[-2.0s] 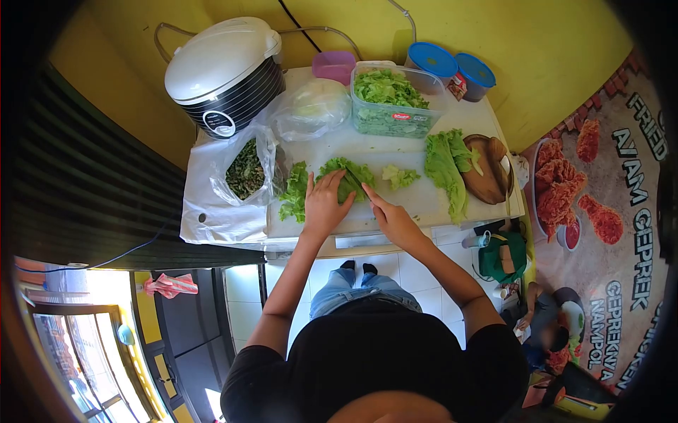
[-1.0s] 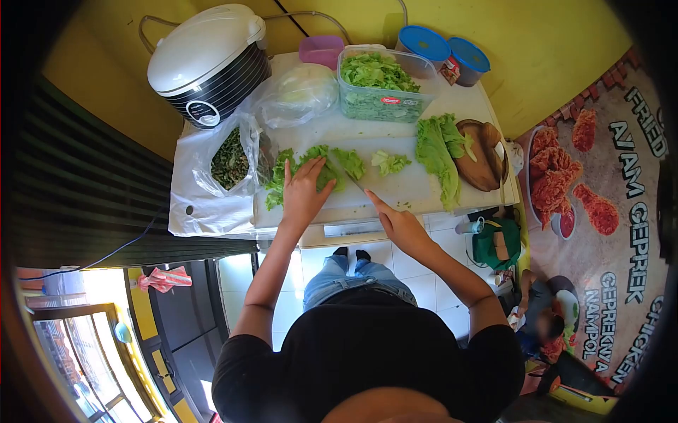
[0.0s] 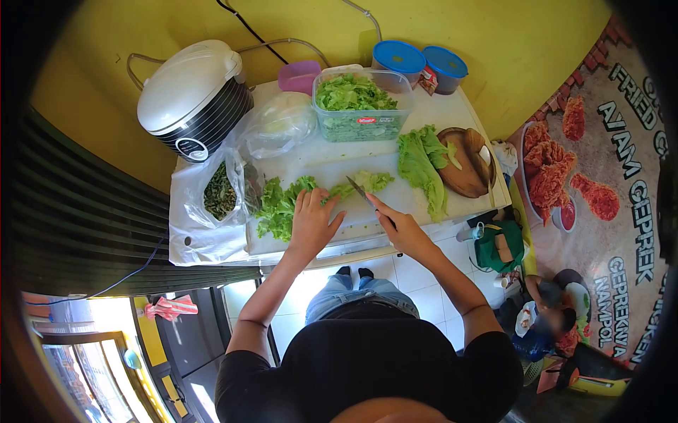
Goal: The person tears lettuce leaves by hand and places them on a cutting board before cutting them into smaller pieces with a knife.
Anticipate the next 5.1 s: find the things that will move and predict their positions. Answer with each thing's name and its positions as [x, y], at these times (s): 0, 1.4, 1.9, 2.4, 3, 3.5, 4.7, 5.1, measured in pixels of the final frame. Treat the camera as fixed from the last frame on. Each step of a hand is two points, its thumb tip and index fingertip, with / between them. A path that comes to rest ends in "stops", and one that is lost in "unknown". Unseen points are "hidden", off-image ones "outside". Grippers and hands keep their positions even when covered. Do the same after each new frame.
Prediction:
black-handled kitchen knife: [367, 197] [360, 191] [355, 199] [351, 202] [369, 190] [362, 196] [333, 167] [330, 192]
left hand: [341, 214]/[339, 196] [352, 219]/[346, 197] [345, 218]/[336, 194] [342, 218]/[334, 193] [355, 211]/[347, 186] [317, 230]/[318, 214] [325, 216]/[322, 203] [326, 212]/[314, 193]
right hand: [378, 218]/[370, 193] [369, 212]/[362, 186] [367, 223]/[358, 196] [363, 227]/[354, 200] [378, 212]/[373, 185] [373, 216]/[364, 192] [331, 181]/[340, 173] [342, 215]/[334, 188]

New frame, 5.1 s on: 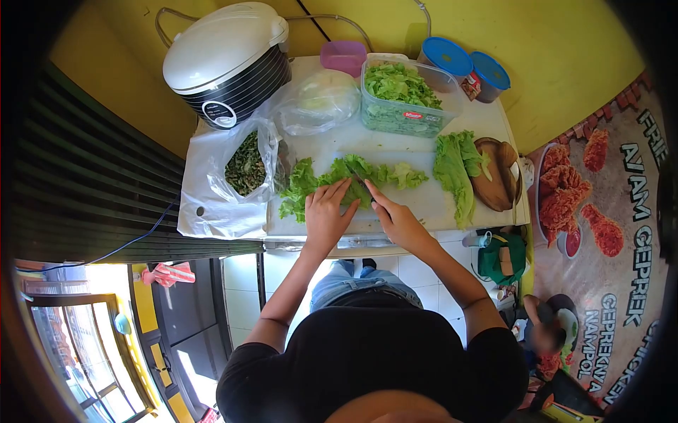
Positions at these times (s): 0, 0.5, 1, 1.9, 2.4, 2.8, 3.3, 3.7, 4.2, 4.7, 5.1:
black-handled kitchen knife: [366, 182] [353, 178] [369, 204] [380, 207] [354, 180] [356, 178] [358, 185] [379, 210] [401, 190] [377, 180] [396, 159]
left hand: [356, 202]/[347, 180] [353, 205]/[350, 182] [354, 203]/[349, 182] [352, 206]/[347, 186] [351, 209]/[346, 189] [354, 213]/[351, 194] [354, 212]/[350, 193] [336, 203]/[333, 184] [350, 171]/[350, 145] [345, 200]/[341, 174] [331, 192]/[328, 174]
right hand: [374, 207]/[369, 179] [359, 203]/[354, 172] [377, 233]/[373, 203] [390, 236]/[385, 205] [361, 204]/[356, 175] [364, 205]/[361, 174] [367, 213]/[364, 183] [390, 236]/[385, 206] [405, 216]/[404, 188] [371, 197]/[379, 186] [393, 178]/[399, 176]

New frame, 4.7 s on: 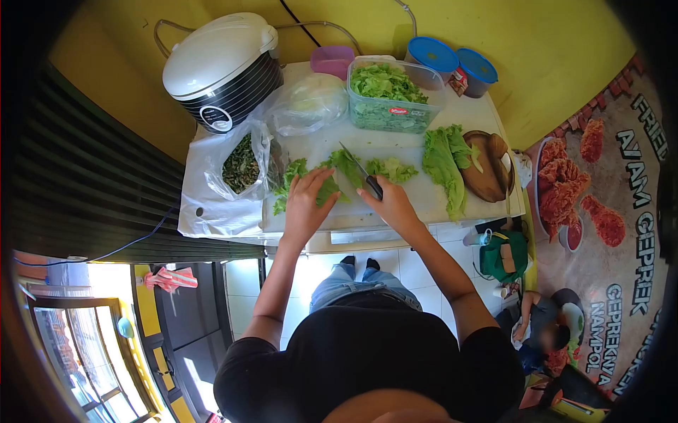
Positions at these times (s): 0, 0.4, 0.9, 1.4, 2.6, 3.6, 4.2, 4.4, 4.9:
black-handled kitchen knife: [367, 176] [383, 154] [374, 157] [380, 180] [376, 187] [384, 190] [382, 200] [385, 200] [392, 190]
left hand: [336, 195]/[331, 170] [323, 189]/[320, 172] [344, 196]/[349, 180] [352, 215]/[356, 197] [354, 207]/[360, 192] [368, 207]/[365, 189] [361, 207]/[363, 191] [362, 206]/[364, 191] [350, 201]/[363, 191]
right hand: [361, 191]/[370, 181] [380, 172]/[387, 170] [371, 176]/[373, 173] [386, 191]/[376, 173] [389, 210]/[379, 187] [397, 210]/[389, 187] [392, 224]/[386, 199] [394, 220]/[389, 195] [400, 209]/[395, 185]

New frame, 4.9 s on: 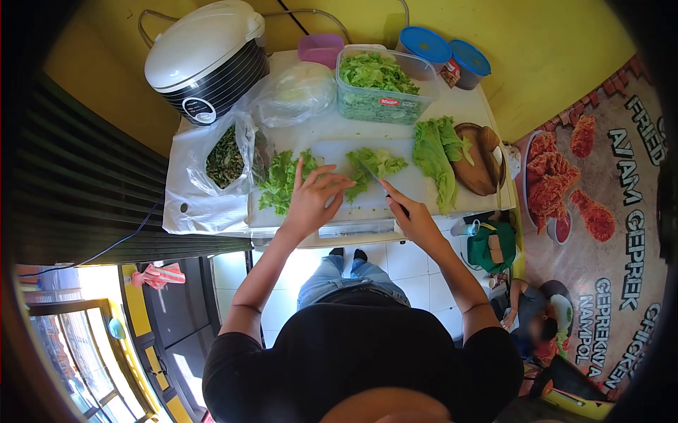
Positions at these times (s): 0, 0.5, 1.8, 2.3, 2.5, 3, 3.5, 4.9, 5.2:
black-handled kitchen knife: [381, 183] [374, 183] [368, 195] [376, 185] [371, 187] [360, 178] [373, 183] [375, 185] [359, 189]
left hand: [338, 194]/[352, 184] [336, 194]/[343, 185] [338, 206]/[340, 194] [348, 196]/[349, 178] [350, 201]/[348, 180] [349, 201]/[348, 181] [349, 199]/[346, 180] [342, 203]/[335, 176] [319, 195]/[321, 182]
right hand: [389, 203]/[385, 178] [383, 204]/[378, 179] [382, 217]/[374, 192] [383, 208]/[380, 182] [378, 208]/[374, 181] [371, 206]/[363, 179] [379, 207]/[376, 178] [382, 207]/[377, 181] [370, 209]/[361, 186]

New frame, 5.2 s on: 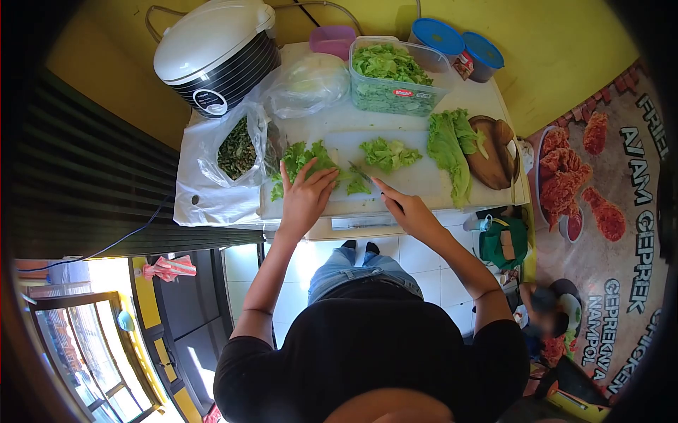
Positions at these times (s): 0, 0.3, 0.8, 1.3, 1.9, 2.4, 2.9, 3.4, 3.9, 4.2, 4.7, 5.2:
black-handled kitchen knife: [373, 181] [390, 174] [388, 165] [396, 174] [388, 184] [389, 180] [390, 187] [390, 192] [382, 186] [373, 177] [384, 177] [390, 188]
left hand: [332, 186]/[334, 173] [338, 186]/[341, 174] [364, 177]/[367, 169] [361, 178]/[349, 169] [353, 176]/[341, 172] [363, 202]/[361, 181] [372, 198]/[363, 176] [366, 206]/[359, 180] [367, 209]/[365, 180] [363, 207]/[363, 182] [364, 206]/[361, 182] [350, 178]/[349, 161]
right hand: [384, 201]/[375, 178] [400, 192]/[393, 167] [397, 183]/[389, 159] [405, 190]/[396, 168] [399, 202]/[389, 181] [399, 198]/[390, 176] [397, 205]/[390, 180] [398, 209]/[392, 186] [393, 206]/[385, 183] [387, 203]/[378, 177] [393, 200]/[387, 174] [397, 209]/[390, 186]

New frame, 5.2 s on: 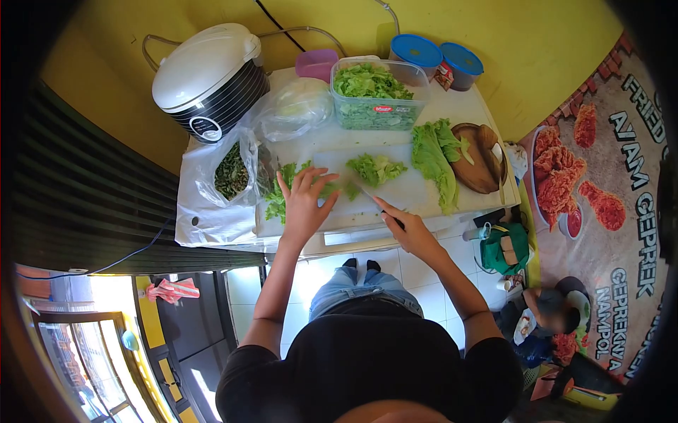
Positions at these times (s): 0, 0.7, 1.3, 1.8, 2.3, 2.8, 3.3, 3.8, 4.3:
black-handled kitchen knife: [376, 201] [411, 186] [437, 178] [434, 170] [424, 163] [422, 170] [425, 166] [438, 165] [432, 171]
large frilly lettuce leaves: [295, 188] [309, 177] stops
pile of chopped lettuce pieces: [376, 169] [375, 171] [398, 177] [405, 184] [393, 185] [405, 73] [401, 88] hidden hidden
left hand: [337, 194]/[335, 178] [368, 197]/[355, 148] [407, 195]/[415, 165] [414, 198]/[417, 180] [407, 186]/[395, 185] [432, 66]/[418, 69] [409, 95]/[403, 82] [427, 158]/[427, 147] [411, 79]/[422, 69]
right hand: [385, 220]/[377, 199] [419, 206]/[410, 186] [439, 191]/[435, 173] [437, 183]/[431, 166] [430, 179]/[424, 162] [425, 183]/[420, 166] [428, 177]/[423, 161] [440, 175]/[436, 158] [434, 181]/[430, 165]

